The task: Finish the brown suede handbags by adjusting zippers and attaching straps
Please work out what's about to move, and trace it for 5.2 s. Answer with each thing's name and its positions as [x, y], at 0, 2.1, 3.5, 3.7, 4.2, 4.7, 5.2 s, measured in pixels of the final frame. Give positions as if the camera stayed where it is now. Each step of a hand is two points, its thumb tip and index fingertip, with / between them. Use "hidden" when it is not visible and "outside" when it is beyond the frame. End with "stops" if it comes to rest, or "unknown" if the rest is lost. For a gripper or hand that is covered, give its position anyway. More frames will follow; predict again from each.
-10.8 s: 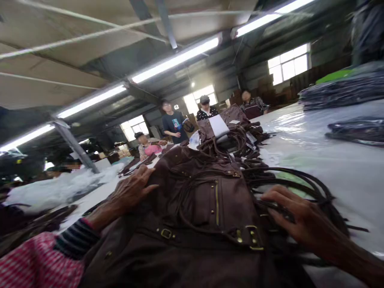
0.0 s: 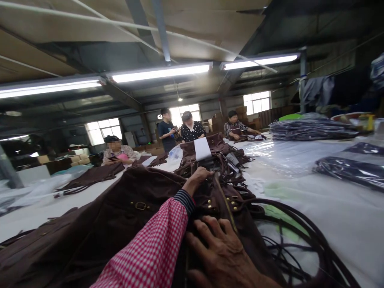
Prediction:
brown suede handbag: [162, 232] [162, 246] [168, 251] [166, 251] [167, 248] [167, 248] [166, 255]
thin clear plastic tag string: hidden hidden hidden hidden hidden [317, 238] [297, 226]
right hand: [186, 280]/[182, 236] outside [315, 251]/[314, 257] [319, 260]/[302, 253] [322, 239]/[309, 236] [296, 224]/[295, 225] [233, 191]/[239, 196]

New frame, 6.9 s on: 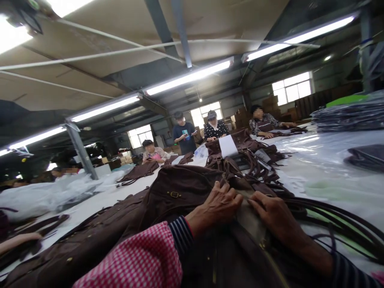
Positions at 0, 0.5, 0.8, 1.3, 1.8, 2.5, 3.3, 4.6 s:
brown suede handbag: [207, 236] [210, 244] [209, 240] [208, 242] [209, 242] [209, 244] [208, 237] [208, 241]
left hand: [235, 204]/[236, 203] [233, 200]/[230, 201] [236, 201]/[234, 205] [232, 200]/[231, 196] [232, 199]/[232, 201] [230, 203]/[228, 204] [227, 205]/[231, 201] [228, 196]/[225, 198]
right hand: [250, 201]/[252, 208] [250, 201]/[252, 206] [250, 200]/[253, 207] [249, 202]/[252, 208] [249, 204]/[252, 210] [249, 204]/[251, 209] [247, 205]/[249, 212] [239, 206]/[245, 215]

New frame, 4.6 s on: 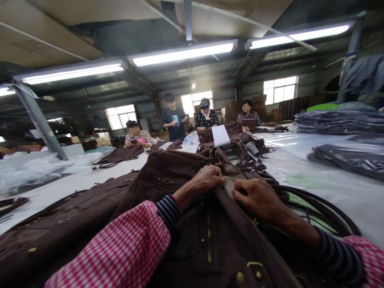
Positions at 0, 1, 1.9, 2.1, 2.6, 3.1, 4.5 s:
brown suede handbag: [203, 224] [201, 221] [199, 219] [200, 218] [204, 206] [203, 205] [206, 190]
left hand: [224, 182]/[221, 184] [225, 187]/[227, 186] [229, 189]/[232, 182] [230, 186]/[230, 185] [237, 185]/[232, 186] [236, 181]/[230, 184] [233, 180]/[227, 184]
right hand: [236, 191]/[241, 199] [230, 189]/[234, 196] [227, 182]/[230, 186] [227, 184]/[230, 184] [236, 177]/[237, 175] [317, 186]/[307, 185] [313, 196]/[309, 192]

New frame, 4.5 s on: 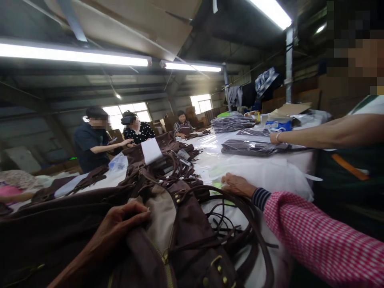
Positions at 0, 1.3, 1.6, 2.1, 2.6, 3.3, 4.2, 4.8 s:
brown suede handbag: [108, 252] outside outside [100, 282] outside outside outside outside
small green tag: hidden [222, 177] [211, 170] [226, 186] [222, 184] [152, 209] [149, 213] [148, 227]
left hand: [150, 213]/[147, 219] [144, 216]/[144, 218] [138, 219]/[142, 219] [144, 212]/[144, 217] [139, 212]/[139, 216] [145, 231]/[144, 234] [145, 246]/[147, 257] [134, 246]/[128, 262]
right hand: [224, 187]/[223, 184] [224, 180]/[228, 182] [213, 176]/[216, 170] [230, 186]/[230, 188] [225, 185]/[227, 187] [157, 211]/[157, 216] [156, 216]/[157, 221] [156, 226]/[153, 233]

